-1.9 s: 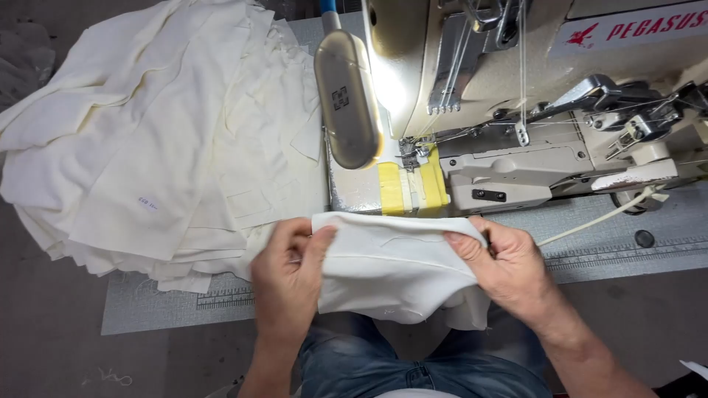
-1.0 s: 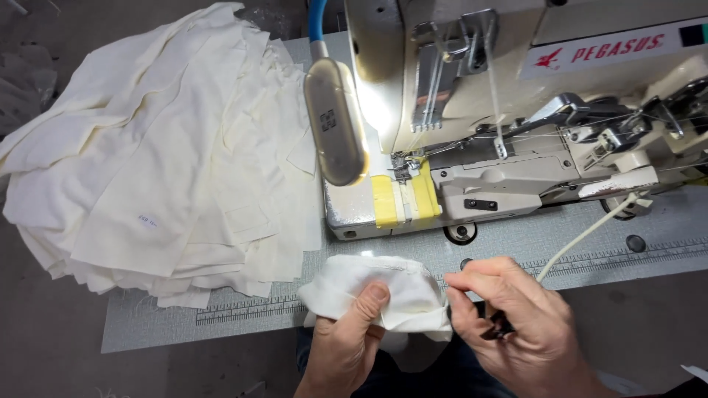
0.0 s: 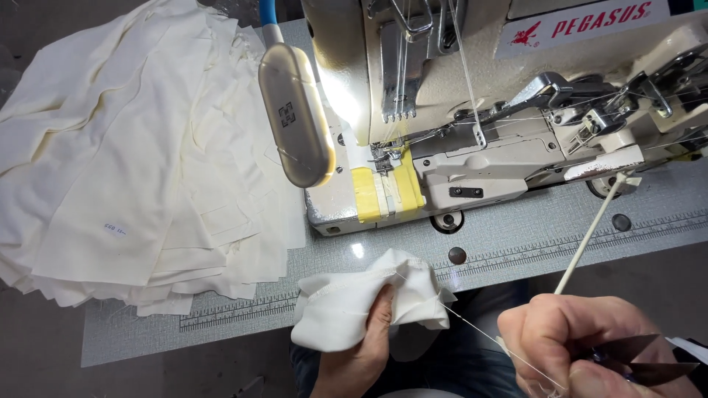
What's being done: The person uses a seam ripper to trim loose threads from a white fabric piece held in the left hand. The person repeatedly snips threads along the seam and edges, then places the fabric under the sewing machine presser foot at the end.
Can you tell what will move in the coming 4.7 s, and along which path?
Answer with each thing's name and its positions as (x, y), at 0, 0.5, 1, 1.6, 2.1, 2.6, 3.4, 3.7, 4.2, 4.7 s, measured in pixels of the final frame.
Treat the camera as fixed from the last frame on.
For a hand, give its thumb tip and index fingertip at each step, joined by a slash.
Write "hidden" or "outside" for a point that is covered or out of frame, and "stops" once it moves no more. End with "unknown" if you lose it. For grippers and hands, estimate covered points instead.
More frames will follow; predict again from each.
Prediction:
white fabric piece: (371, 298) (391, 290) (387, 292) (390, 299) (369, 321) (381, 305) (382, 300) (380, 300) (382, 323) (371, 323)
dark thread snips on a cord: (631, 359) (497, 382) (458, 297) (464, 298) (469, 299) (529, 331) (462, 298) (462, 298) (586, 281) (463, 303)
left hand: (391, 297)/(385, 275) (412, 295)/(414, 268) (415, 297)/(420, 273) (414, 307)/(418, 287) (415, 370)/(399, 324) (417, 384)/(414, 351) (419, 309)/(423, 293) (420, 311)/(426, 300) (410, 344)/(411, 316) (393, 306)/(394, 296)
right hand: (572, 368)/(566, 384) outside/(469, 392) (441, 302)/(434, 284) (474, 278)/(472, 267) (434, 300)/(438, 299) (486, 347)/(497, 355) (443, 303)/(441, 291) (442, 301)/(441, 292) (530, 279)/(537, 265) (431, 299)/(438, 300)

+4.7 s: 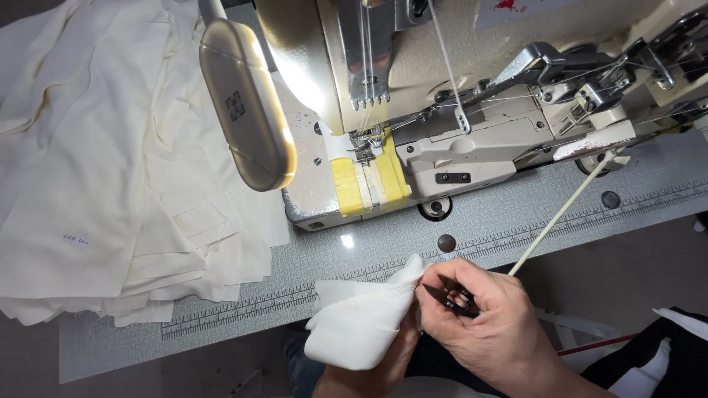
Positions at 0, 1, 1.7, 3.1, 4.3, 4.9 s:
white fabric piece: (362, 316) (380, 279) (360, 291) (364, 292) (374, 316) (367, 319)
dark thread snips on a cord: (454, 297) (473, 330) (439, 292) (446, 292) hidden (464, 282)
left hand: (384, 297)/(384, 287) (398, 294)/(393, 249) (388, 287)/(395, 271) (385, 298)/(384, 267) (399, 338)/(384, 311) unknown
right hand: (419, 295)/(427, 296) (430, 339)/(438, 347) (422, 276)/(429, 287) (421, 293)/(416, 280) (542, 264)/(545, 263) (428, 286)/(440, 300)

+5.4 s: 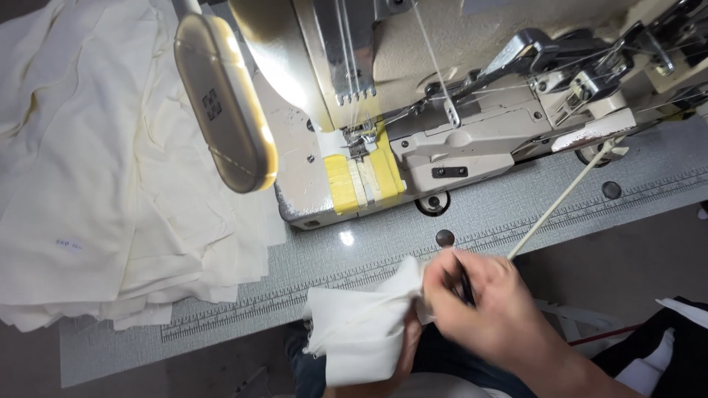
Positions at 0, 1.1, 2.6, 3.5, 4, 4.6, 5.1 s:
white fabric piece: (363, 325) (421, 319) (381, 275) (381, 291) (382, 287) (387, 292) (378, 291)
dark thread snips on a cord: (464, 283) (466, 262) (414, 326) (454, 310) (514, 283) (531, 266) (445, 325)
left hand: (381, 372)/(383, 358) (406, 363)/(378, 223) (386, 293)/(396, 284) (391, 286)/(397, 288) (361, 273)/(371, 254) (370, 275)/(382, 279) (377, 278)/(383, 272)
right hand: (436, 299)/(453, 320) (429, 283)/(413, 281) (413, 290)/(402, 284) (420, 300)/(422, 311) (462, 296)/(464, 294) (479, 297)/(481, 306) (410, 303)/(408, 289)

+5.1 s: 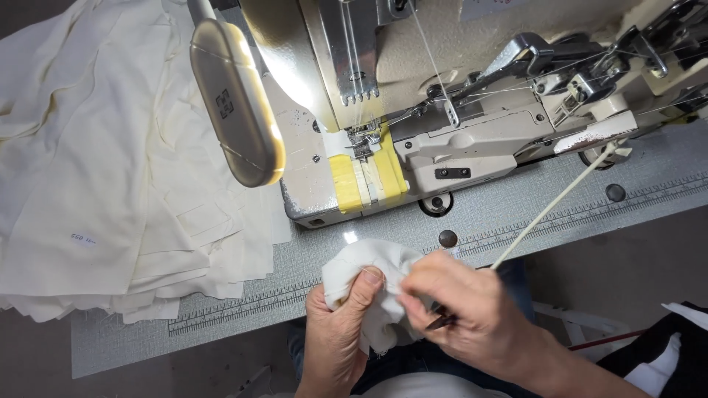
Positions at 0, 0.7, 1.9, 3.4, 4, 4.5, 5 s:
dark thread snips on a cord: (440, 317) (433, 287) (435, 292) (429, 281) (443, 299) (471, 302) (566, 265)
left hand: (376, 273)/(382, 267) (356, 259)/(367, 241) (404, 282)/(398, 266) (409, 289)/(403, 266) (409, 291)/(406, 275) (411, 293)/(404, 272) (397, 283)/(389, 252)
right hand: (406, 296)/(404, 282) (407, 291)/(403, 272) (418, 290)/(417, 294) (428, 291)/(421, 302) (423, 300)/(424, 307) (429, 301)/(430, 275) (507, 272)/(507, 278)

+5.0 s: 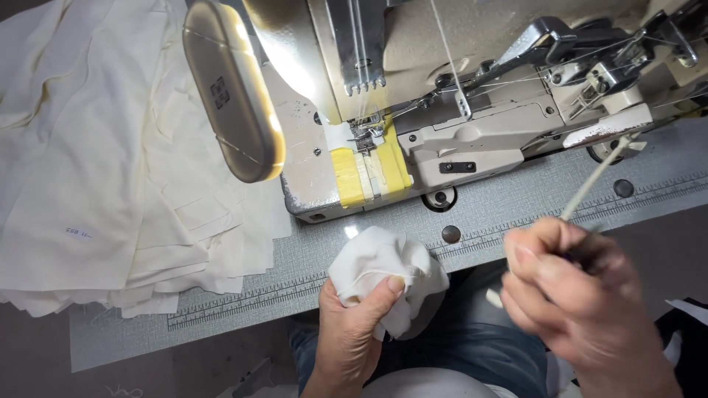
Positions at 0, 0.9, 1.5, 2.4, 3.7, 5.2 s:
white fabric piece: (386, 276) (384, 276) (388, 279) (383, 288) (354, 287) (362, 294)
dark thread snips on a cord: (575, 263) (490, 299) (479, 284) hidden (444, 261) (484, 338)
left hand: (399, 280)/(391, 248) (400, 286)/(394, 254) (413, 293)/(402, 265) (390, 310)/(392, 279) (330, 332)/(338, 329) (384, 285)/(397, 275)
right hand: (513, 269)/(513, 277) (450, 281)/(448, 288) (452, 288)/(454, 294) (488, 278)/(490, 277) (394, 263)/(378, 257) (434, 322)/(437, 333)

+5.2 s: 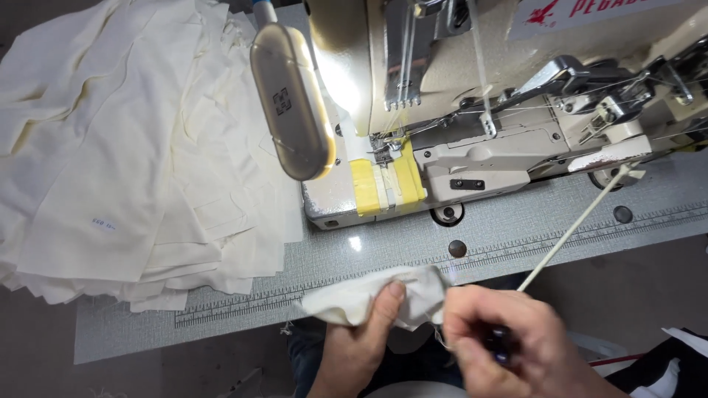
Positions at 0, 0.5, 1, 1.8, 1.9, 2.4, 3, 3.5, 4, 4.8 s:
white fabric piece: (376, 297) (374, 296) (376, 299) (390, 305) (392, 305) (397, 293) (390, 302) stops
dark thread snips on a cord: (498, 343) (455, 301) (448, 298) (486, 318) (495, 319) (483, 324) (467, 330) (483, 326) (500, 321) (471, 310)
left hand: (399, 290)/(410, 281) (395, 287)/(397, 276) (405, 296)/(407, 281) (414, 317)/(417, 290) (416, 317)/(419, 286) (410, 303)/(415, 279) (415, 317)/(419, 288) (420, 325)/(423, 290) (412, 319)/(421, 292) (408, 318)/(421, 282)
right hand: (450, 326)/(452, 337) (431, 310)/(428, 296) (433, 297)/(439, 297) (453, 305)/(454, 311) (457, 312)/(456, 317) (664, 383)/outside (438, 310)/(445, 322) (446, 296)/(437, 281) (451, 310)/(452, 297) (444, 316)/(441, 307)

